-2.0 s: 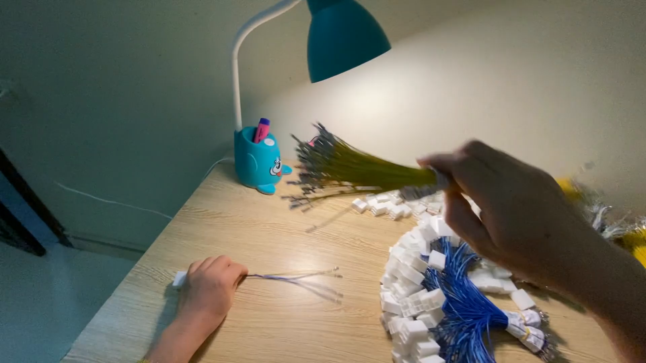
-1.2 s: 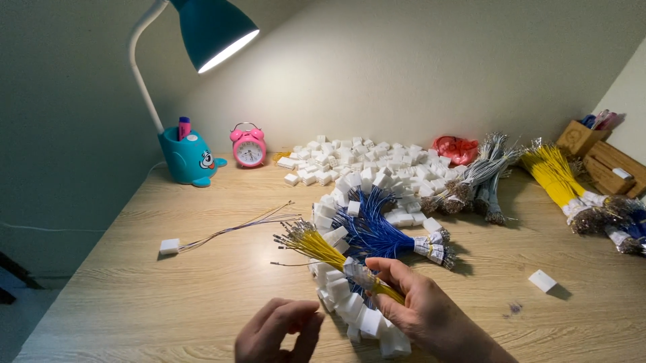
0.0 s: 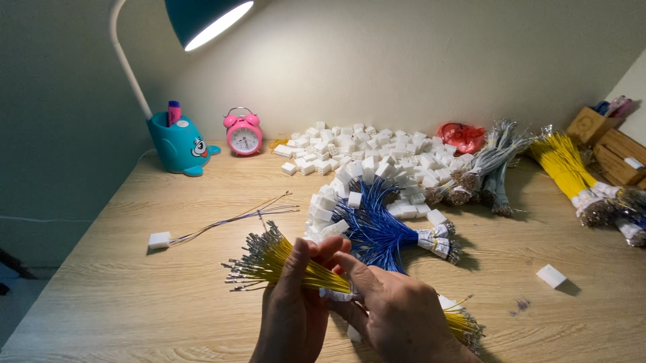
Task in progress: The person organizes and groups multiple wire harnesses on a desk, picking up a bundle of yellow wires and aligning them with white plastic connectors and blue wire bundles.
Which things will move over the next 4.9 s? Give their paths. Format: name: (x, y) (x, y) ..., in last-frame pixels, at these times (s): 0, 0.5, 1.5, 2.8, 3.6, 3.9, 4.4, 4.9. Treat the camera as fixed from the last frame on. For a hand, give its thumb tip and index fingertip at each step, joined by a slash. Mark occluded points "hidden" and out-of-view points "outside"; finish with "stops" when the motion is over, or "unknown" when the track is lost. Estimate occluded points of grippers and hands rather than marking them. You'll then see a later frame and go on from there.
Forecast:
yellow wire bundle: (341, 287) (363, 298) (402, 301) (383, 261) (472, 219) (429, 218) (354, 177) (358, 174)
blue wire bundle with white connectors: (376, 230) (376, 230) (376, 230) (376, 230) (376, 230) (378, 246) (356, 240) (356, 240)
left hand: (300, 243)/(319, 248) (282, 237)/(307, 253) (326, 243)/(342, 259) (383, 240)/(389, 226) (377, 262)/(377, 225) (356, 248)/(343, 237) (290, 186)/(285, 176) (306, 186)/(306, 178)
right hand: (328, 302)/(337, 250) (381, 300)/(380, 295) (480, 343)/(477, 316) (383, 266)/(400, 282) (445, 217)/(457, 232) (386, 203)/(401, 218) (324, 180)/(330, 189) (325, 178)/(344, 187)

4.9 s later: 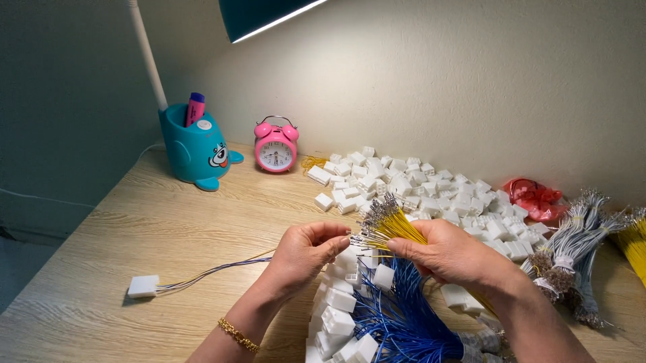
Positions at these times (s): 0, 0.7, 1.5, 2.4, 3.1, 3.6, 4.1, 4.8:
yellow wire bundle: (429, 250) (398, 244) (400, 245) (446, 277) (500, 320) (521, 334) (527, 338) (544, 354)
left hand: (350, 241)/(350, 228) (324, 228)/(323, 237) (327, 228)/(331, 235) (366, 251)/(367, 263) (403, 275)/(400, 286) (430, 291)/(432, 306) (433, 286)/(431, 286) (450, 267)/(441, 268)
right hand: (382, 244)/(405, 261) (362, 247)/(365, 251) (370, 244)/(378, 253) (401, 264)/(417, 280) (444, 297)/(436, 295) (471, 301)/(467, 309) (465, 290)/(471, 296) (487, 302)/(473, 285)

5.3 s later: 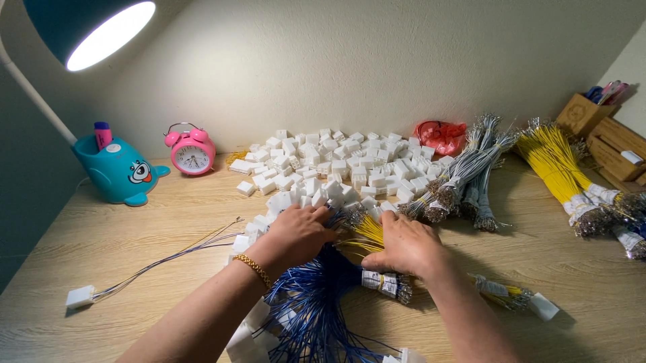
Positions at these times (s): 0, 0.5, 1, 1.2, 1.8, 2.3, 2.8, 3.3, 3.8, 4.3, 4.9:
yellow wire bundle: (429, 260) (425, 261) (413, 253) (410, 253) (440, 257) (454, 256) (492, 203) (463, 202) (523, 216) (589, 234) outside
blue wire bundle with white connectors: (318, 282) (310, 288) (306, 291) (304, 292) (301, 305) (304, 288) (316, 255) stops
grey-white wire bundle: (466, 171) (466, 171) (466, 171) (466, 171) (466, 171) (466, 171) (466, 171) (466, 171) (490, 178) (520, 180) (519, 183)
small white plastic connector: hidden hidden hidden hidden hidden hidden (413, 239) (413, 239) (413, 239) (423, 237) (414, 186)
left hand: (322, 230)/(333, 242) (311, 248)/(308, 253) (310, 249)/(316, 234) (306, 256)/(315, 237) (320, 264)/(330, 253) (356, 260)/(343, 233) (403, 254)/(367, 204) (398, 226)/(369, 207) (374, 225)/(356, 204) (440, 243)/(397, 194) (424, 203)/(394, 167)
right hand: (362, 260)/(384, 230) (364, 261)/(377, 233) (378, 260)/(378, 248) (379, 260)/(380, 251) (402, 273)/(408, 258) (406, 265)/(409, 255) (456, 184)/(469, 196) (425, 175)/(425, 163) (477, 225)/(474, 220) (527, 230)/(522, 223) outside

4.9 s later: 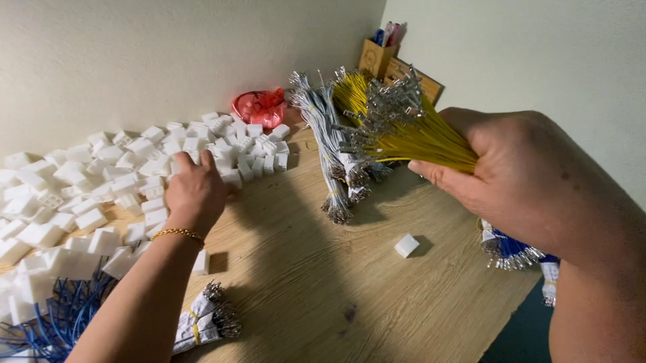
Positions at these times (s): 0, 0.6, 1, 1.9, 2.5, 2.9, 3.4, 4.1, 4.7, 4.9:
yellow wire bundle: (459, 153) (498, 186) (416, 220) (211, 219) (162, 277) (168, 274) (170, 268) (173, 256) (146, 270) (116, 274)
blue wire bundle with white connectors: (71, 318) (71, 318) (71, 318) (71, 318) (71, 318) (71, 318) (71, 318) outside outside outside
small white plastic connector: (231, 178) (230, 193) (230, 193) hidden hidden hidden hidden hidden hidden hidden
left hand: (249, 194)/(204, 162) (371, 249)/(365, 252) (207, 209)/(215, 202) (149, 228)/(156, 202) (99, 287)/(108, 277) (108, 291)/(106, 274) (54, 306)/(66, 279) outside/(152, 338) (184, 352)/(177, 341) outside/(160, 346)
right hand: (424, 170)/(458, 181) (477, 188)/(475, 189) (392, 246)/(396, 231) (173, 226)/(202, 243) (125, 301)/(131, 303) (115, 296)/(119, 297) (119, 290)/(131, 290) (131, 271)/(160, 285) (103, 296)/(117, 290) (61, 300)/(89, 289)

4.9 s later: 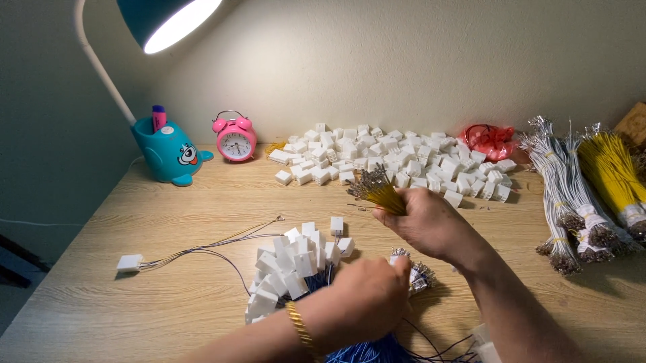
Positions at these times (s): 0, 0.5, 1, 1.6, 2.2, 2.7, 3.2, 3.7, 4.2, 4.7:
yellow wire bundle: (404, 212) (413, 202) (413, 201) (384, 186) (367, 199) (346, 227) (343, 205) (348, 202) stops
white connector with a few attached wires: (129, 263) (127, 261) (95, 263) (182, 218) (183, 222) (183, 222) (180, 224) (225, 202) (259, 201) (259, 205)
blue wire bundle with white connectors: (333, 313) (240, 243) stops
left hand: (397, 292)/(390, 277) (213, 265)/(211, 250) (168, 225)/(169, 232) (274, 206)/(277, 200) (303, 244)/(312, 261) (263, 288)/(285, 289) (180, 235)/(172, 207) (231, 212)/(237, 201) (268, 210)/(271, 196) (267, 216)/(271, 201)
right hand: (375, 211)/(378, 214) (382, 201)/(394, 209) (374, 198)/(385, 203) (357, 187)/(362, 192) (330, 199)/(341, 203) (295, 227)/(304, 229) (301, 206)/(301, 206) (309, 208)/(312, 213) (311, 207)/(325, 213) (317, 206)/(322, 210)

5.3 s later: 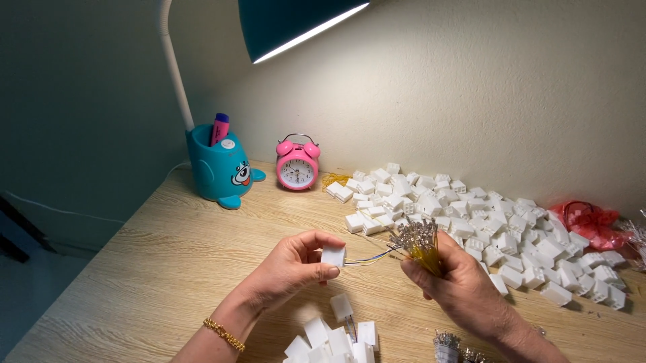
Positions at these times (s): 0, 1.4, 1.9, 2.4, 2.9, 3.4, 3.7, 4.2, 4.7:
yellow wire bundle: (444, 270) (453, 263) (476, 246) (495, 281) (469, 286) (493, 292) (510, 285) (428, 261) (430, 268)
white connector with a few attached wires: (333, 256) (308, 232) (303, 231) (319, 256) (329, 255) (319, 246) (323, 246) (338, 258) (341, 262)
left hand: (338, 272)/(342, 247) (312, 236)/(317, 221) (305, 232)/(308, 217) (317, 256)/(326, 245) (324, 259)/(335, 243) (318, 249)/(324, 238) (320, 253)/(326, 232) (336, 260)/(344, 247) (337, 270)/(342, 245)
right hand: (405, 264)/(418, 273) (409, 249)/(411, 256) (444, 234)/(446, 237) (455, 254)/(471, 271) (427, 269)/(431, 275) (458, 275)/(469, 289) (469, 267)/(481, 279) (393, 265)/(410, 273) (394, 267)/(405, 274)

